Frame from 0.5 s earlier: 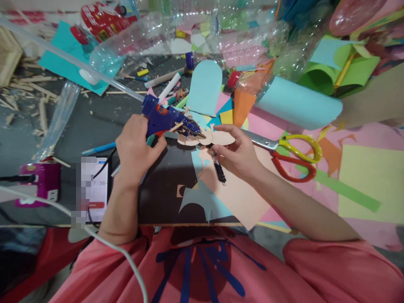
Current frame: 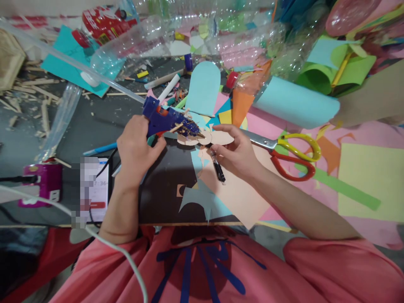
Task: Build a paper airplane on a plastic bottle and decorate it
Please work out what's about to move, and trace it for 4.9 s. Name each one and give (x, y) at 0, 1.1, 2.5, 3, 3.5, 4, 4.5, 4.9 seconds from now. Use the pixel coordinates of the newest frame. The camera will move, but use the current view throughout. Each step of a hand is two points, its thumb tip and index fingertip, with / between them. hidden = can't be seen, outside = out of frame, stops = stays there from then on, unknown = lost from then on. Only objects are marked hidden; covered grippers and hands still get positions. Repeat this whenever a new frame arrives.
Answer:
blue hot glue gun: (165, 120) (152, 115) (166, 122) (169, 125) (169, 126) (104, 99) (103, 111) (95, 116)
left hand: (158, 137)/(154, 125) (159, 133)/(141, 116) (157, 136)/(153, 129) (159, 139)/(157, 130) (161, 140)/(155, 134) (126, 121)/(95, 111) (125, 117)/(107, 108) (197, 130)/(196, 139)
right hand: (210, 147)/(212, 131) (210, 144)/(214, 130) (209, 148)/(209, 133) (209, 147)/(210, 133) (211, 143)/(213, 130) (213, 139)/(218, 127) (213, 143)/(217, 129) (215, 141)/(219, 126)

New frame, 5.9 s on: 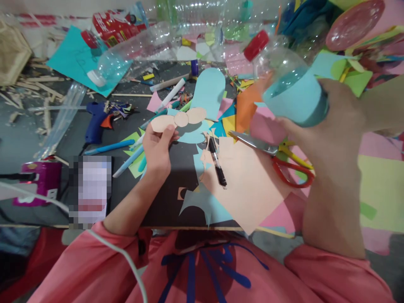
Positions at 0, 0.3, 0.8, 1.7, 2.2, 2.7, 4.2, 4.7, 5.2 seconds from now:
peach paper propeller: (181, 120) (177, 117) (177, 116) (189, 128) (188, 131) (194, 123) stops
red-capped bottle wrapped in light blue paper: (289, 85) (252, 154) (240, 162) (246, 163) (245, 159) (245, 154) (243, 155) (242, 155) (247, 158)
left hand: (175, 121)/(166, 122) (171, 119)/(164, 121) (171, 119)/(164, 124) (186, 136)/(179, 143) (182, 145)/(187, 120) (184, 145)/(197, 118) (187, 146)/(198, 120) (189, 145)/(198, 120) unknown
right hand: (270, 119)/(301, 87) (253, 158)/(239, 141) (242, 161)/(222, 143) (248, 165)/(225, 146) (243, 171)/(229, 137) (240, 167)/(233, 138) (240, 166)/(231, 134) (239, 166)/(230, 135) (242, 167)/(230, 139)

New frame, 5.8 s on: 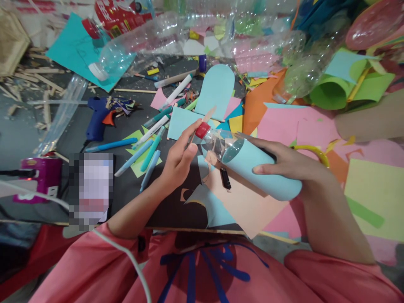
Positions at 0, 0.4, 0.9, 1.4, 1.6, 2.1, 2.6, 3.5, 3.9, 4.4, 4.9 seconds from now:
peach paper propeller: (203, 121) (202, 125) (202, 123) (202, 126) (201, 126) (201, 127) (201, 118) (198, 128) (192, 134) (189, 131) (171, 134)
red-capped bottle wrapped in light blue paper: (251, 162) (249, 165) (249, 164) (243, 164) (243, 165) (243, 164) (248, 161) (237, 158) (235, 159) (242, 151) (196, 51)
black marker pen: (225, 176) (225, 176) (225, 176) (225, 176) (225, 176) (225, 176) (225, 176) (225, 176) (225, 176) (225, 176) (221, 161)
left hand: (191, 147)/(203, 123) (192, 146)/(204, 124) (190, 142)/(201, 119) (200, 150)/(203, 122) (204, 155)/(202, 123) (207, 155)/(202, 123) (194, 140)/(201, 118) (197, 135)/(192, 134) (191, 133)/(193, 138) (202, 145)/(200, 127) (179, 122)/(170, 120)
right hand: (246, 171)/(234, 138) (242, 173)/(234, 138) (240, 172)/(234, 138) (236, 175)/(229, 144) (236, 175)/(228, 145) (237, 175)/(228, 145) (240, 167)/(233, 135) (235, 176)/(234, 141) (232, 174)/(236, 142) (244, 166)/(240, 137) (217, 165)/(216, 161)

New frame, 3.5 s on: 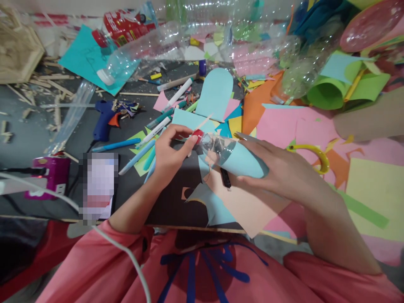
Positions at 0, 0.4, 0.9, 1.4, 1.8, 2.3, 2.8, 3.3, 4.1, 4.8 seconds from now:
peach paper propeller: (198, 129) (193, 134) (189, 131) (173, 134) (186, 137) (201, 145) (202, 142) (195, 145) stops
red-capped bottle wrapped in light blue paper: (235, 157) (233, 157) (240, 150) (195, 56) (206, 61) (200, 79) (202, 80) (198, 78) stops
black marker pen: (225, 176) (225, 176) (225, 176) (220, 159) (247, 140) (235, 136) stops
rounded peach paper strip: hidden hidden hidden hidden hidden hidden (280, 117) (238, 150) (214, 163) (214, 162)
left hand: (197, 135)/(192, 134) (191, 133)/(193, 138) (202, 144)/(200, 128) (179, 123)/(172, 121) (188, 129)/(176, 118) (203, 141)/(185, 118) (195, 135)/(183, 118) (216, 162)/(214, 152) (210, 160)/(210, 149) (208, 156)/(213, 155)
right hand: (234, 175)/(233, 140) (232, 173)/(235, 142) (242, 165)/(238, 137) (217, 165)/(216, 161) (239, 144)/(231, 142) (223, 160)/(224, 161) (275, 122)/(288, 105) (236, 150)/(240, 132) (214, 162)/(214, 143) (217, 160)/(216, 153)

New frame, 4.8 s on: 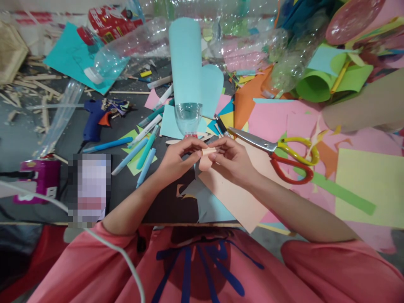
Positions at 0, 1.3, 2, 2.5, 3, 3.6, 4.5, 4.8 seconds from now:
rounded peach paper strip: (206, 158) (208, 156) (207, 155) (207, 154) (208, 154) (208, 155) (202, 147) (200, 144)
left hand: (201, 152)/(206, 152) (212, 153)/(203, 157) (208, 151)/(198, 160) (207, 149)/(197, 161) (205, 151)/(198, 162) (203, 152)/(195, 166) (202, 148)/(195, 157) (199, 145)/(193, 140)
right hand: (209, 156)/(209, 150) (207, 154)/(212, 157) (207, 152)/(212, 157) (205, 155)/(214, 160) (207, 154)/(215, 161) (207, 155)/(212, 163) (207, 159)/(205, 161) (207, 157)/(211, 164)

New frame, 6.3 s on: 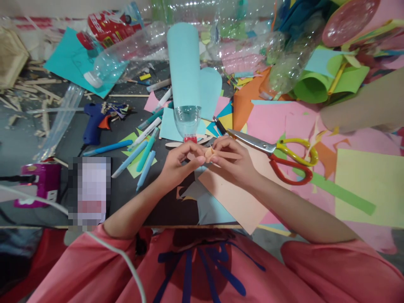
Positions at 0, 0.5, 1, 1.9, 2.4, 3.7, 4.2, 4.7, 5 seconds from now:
rounded peach paper strip: (211, 156) (216, 164) (210, 159) (209, 156) stops
right hand: (209, 157)/(216, 156) (207, 161)/(213, 162) (213, 162)/(210, 153) (208, 156)/(209, 157) (207, 155)/(211, 160) (217, 146)/(214, 158) (206, 157)/(216, 163) (208, 159)/(211, 155) (210, 156)/(209, 157)

